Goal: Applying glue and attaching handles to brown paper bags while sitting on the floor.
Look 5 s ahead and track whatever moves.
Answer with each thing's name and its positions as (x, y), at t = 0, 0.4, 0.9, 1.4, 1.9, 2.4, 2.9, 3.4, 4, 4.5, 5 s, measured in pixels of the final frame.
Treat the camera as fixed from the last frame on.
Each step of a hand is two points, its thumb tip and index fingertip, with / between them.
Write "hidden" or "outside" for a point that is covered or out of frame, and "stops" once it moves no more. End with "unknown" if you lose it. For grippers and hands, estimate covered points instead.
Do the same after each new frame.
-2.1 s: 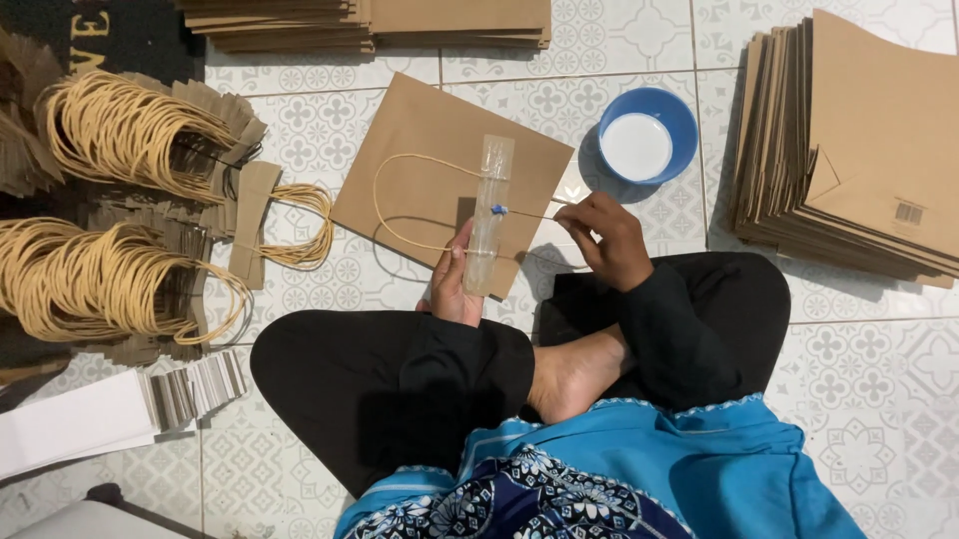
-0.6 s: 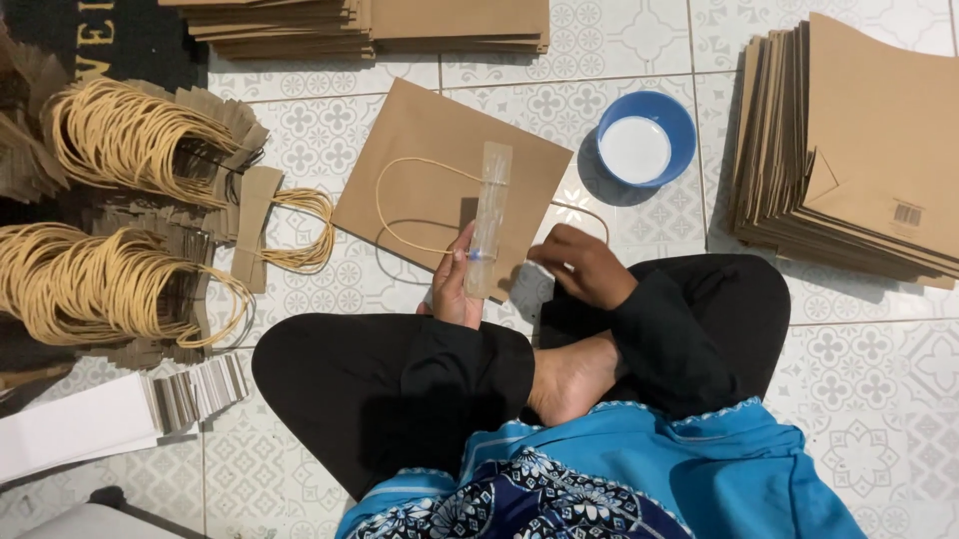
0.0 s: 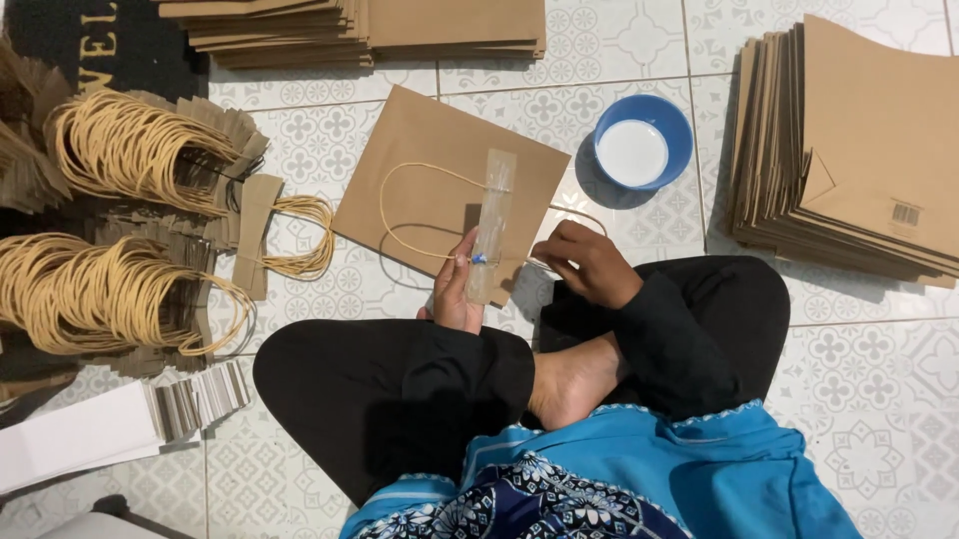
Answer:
blue-tipped glue stick applicator: (514, 260) (531, 225) (557, 207) (625, 183) (630, 190) (634, 198) stops
twine handle with paper strip: (485, 223) (482, 228) (494, 228) (500, 240) (634, 262) (777, 155) (727, 122) (599, 241) (527, 258) (520, 252) (528, 255)
brown paper bag: (448, 190) (448, 190) (448, 190) (448, 190) (448, 190) (448, 190) (437, 208) (428, 205) (442, 210) (447, 202) (445, 197)
left hand: (460, 256)/(471, 231) (456, 256)/(469, 232) (460, 259)/(473, 236) (467, 265)/(481, 239) (508, 293)/(520, 268) (484, 270)/(497, 264) (502, 266)/(509, 250) (464, 253)/(464, 241) (474, 249)/(473, 238) (486, 252)/(488, 239) (496, 256)/(503, 218)
right hand: (544, 250)/(535, 247) (556, 232)/(551, 226) (579, 182)/(577, 179) (607, 188)/(611, 176) (598, 213)/(592, 208) (736, 162)/(742, 133) (747, 169)/(746, 163) (641, 224)/(639, 216) (555, 233)/(554, 232) (553, 224)/(550, 223) (553, 226)/(550, 223)

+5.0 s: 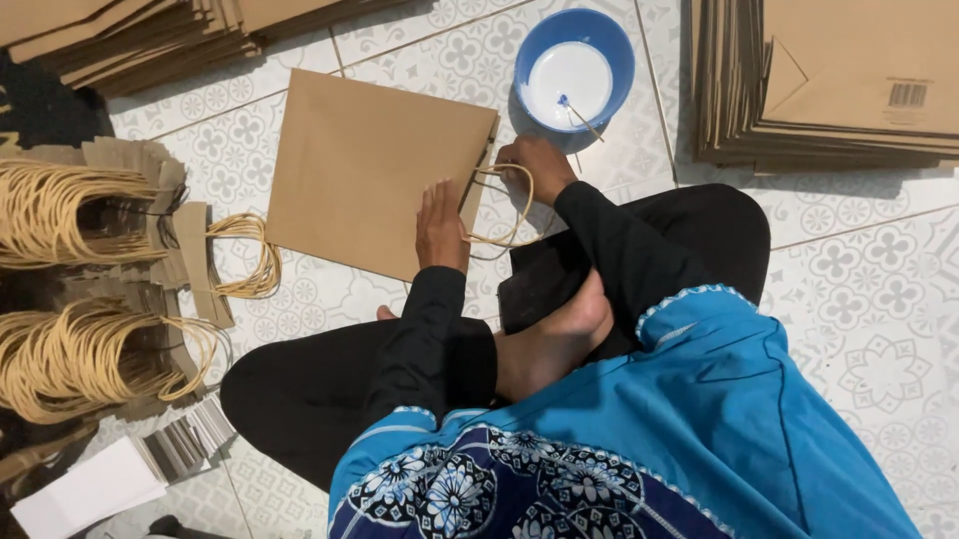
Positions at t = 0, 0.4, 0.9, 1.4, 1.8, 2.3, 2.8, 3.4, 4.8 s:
left hand: (454, 223)/(448, 182) (453, 222)/(448, 181) (452, 218)/(448, 182) (450, 213)/(449, 183) (451, 210)/(451, 180) (448, 206)/(452, 178) (449, 207)/(453, 179) (449, 210)/(450, 181) (506, 248)/(467, 187)
right hand: (506, 175)/(503, 173) (505, 175)/(503, 173) (508, 175)/(503, 173) (508, 173)/(513, 180) (514, 174)/(515, 184) (520, 174)/(503, 183) (522, 171)/(516, 187) (516, 170)/(506, 180) (525, 170)/(516, 169)

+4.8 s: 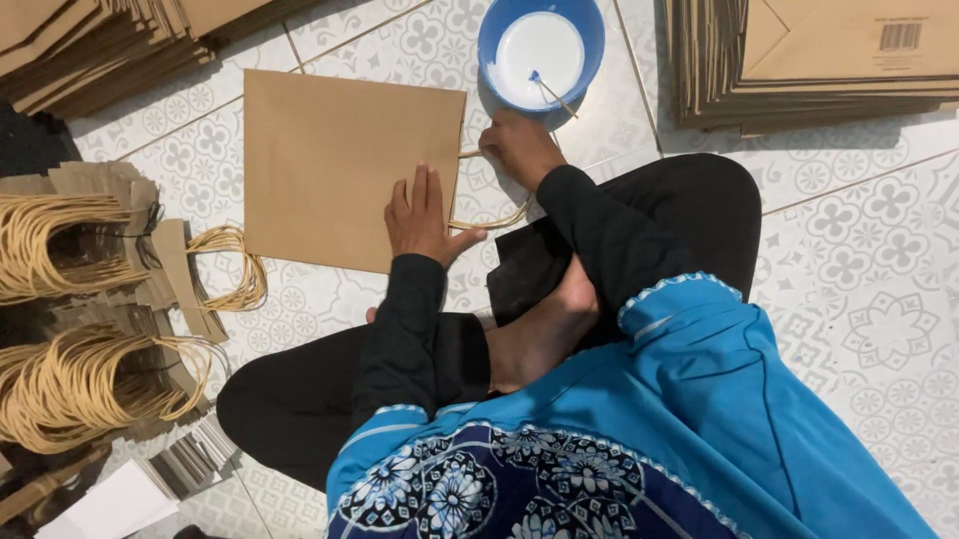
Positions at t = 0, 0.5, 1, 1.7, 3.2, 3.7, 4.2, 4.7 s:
left hand: (482, 231)/(434, 173) (443, 179)/(447, 147) (442, 176)/(444, 147) (451, 148)/(446, 110) (419, 219)/(413, 183) (419, 222)/(413, 189) stops
right hand: (492, 147)/(482, 147) (486, 149)/(481, 149) (480, 231)/(471, 215) (462, 223)/(454, 211) (472, 239)/(473, 237) (478, 250)/(470, 237) (464, 224)/(463, 222) (466, 224)/(461, 225)

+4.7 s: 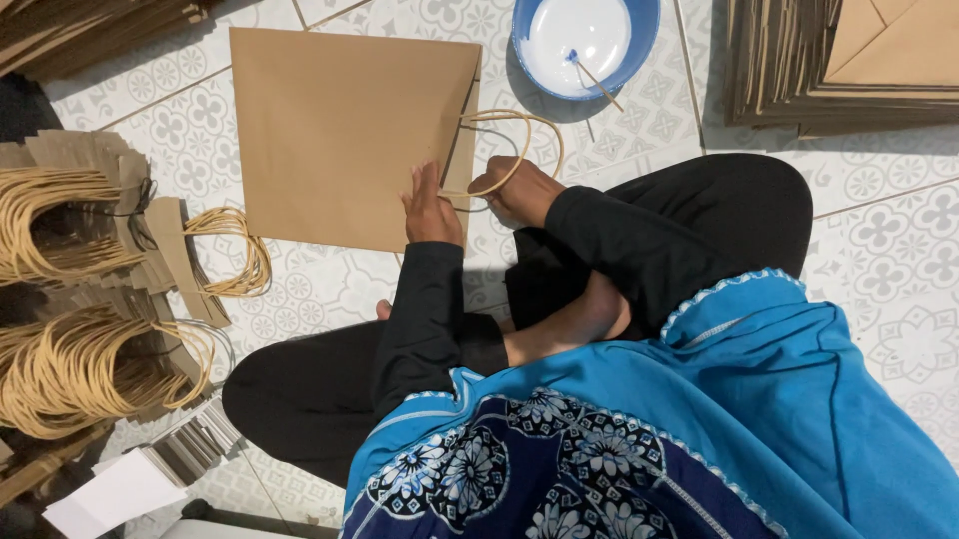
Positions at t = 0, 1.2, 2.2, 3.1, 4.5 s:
twine handle with paper strip: (489, 157) (489, 162) (486, 165) (498, 165) (518, 149)
left hand: (438, 197)/(433, 163) (440, 198)/(437, 165) (456, 200)/(442, 169) (470, 203)/(449, 168) (489, 110)/(463, 68)
right hand: (491, 196)/(486, 198) (488, 202)/(485, 203) (492, 138)/(477, 129) (571, 171)/(560, 173) (492, 196)/(501, 194)

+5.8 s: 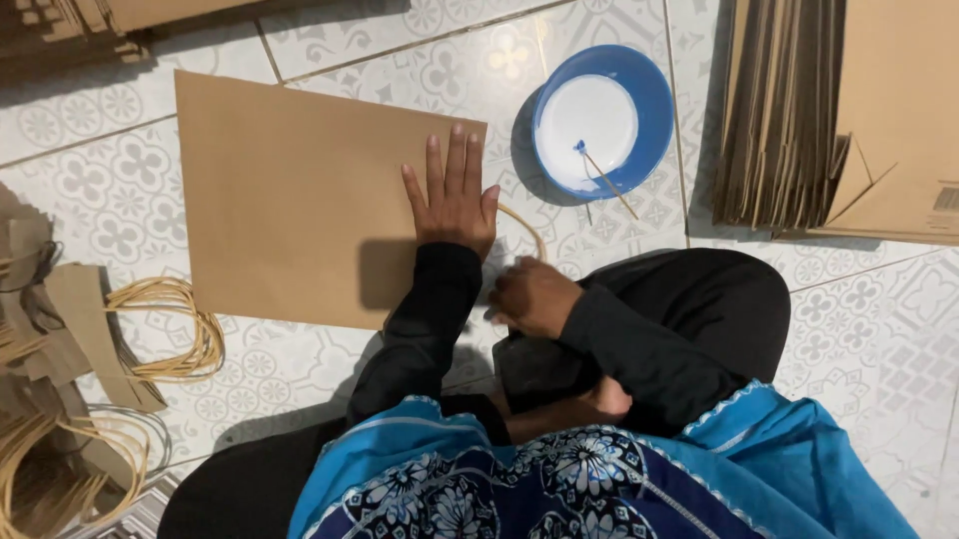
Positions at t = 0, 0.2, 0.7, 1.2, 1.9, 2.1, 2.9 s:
twine handle with paper strip: (517, 232) (521, 216) (493, 242) (484, 236) stops
brown paper bag: (330, 205) (324, 194) (342, 219) (350, 212) (356, 200) (361, 204) (329, 205)
left hand: (499, 184)/(475, 136) (504, 179)/(475, 129) (431, 154)/(418, 123) (469, 290)/(433, 239) (428, 259)/(419, 223) (450, 269)/(426, 227) (494, 301)/(442, 258)
right hand: (489, 319)/(493, 302) (501, 294)/(503, 279) (529, 231)/(520, 217) (539, 215)/(530, 202) (564, 208)/(556, 206) (554, 215)/(543, 202) (460, 214)/(436, 179)

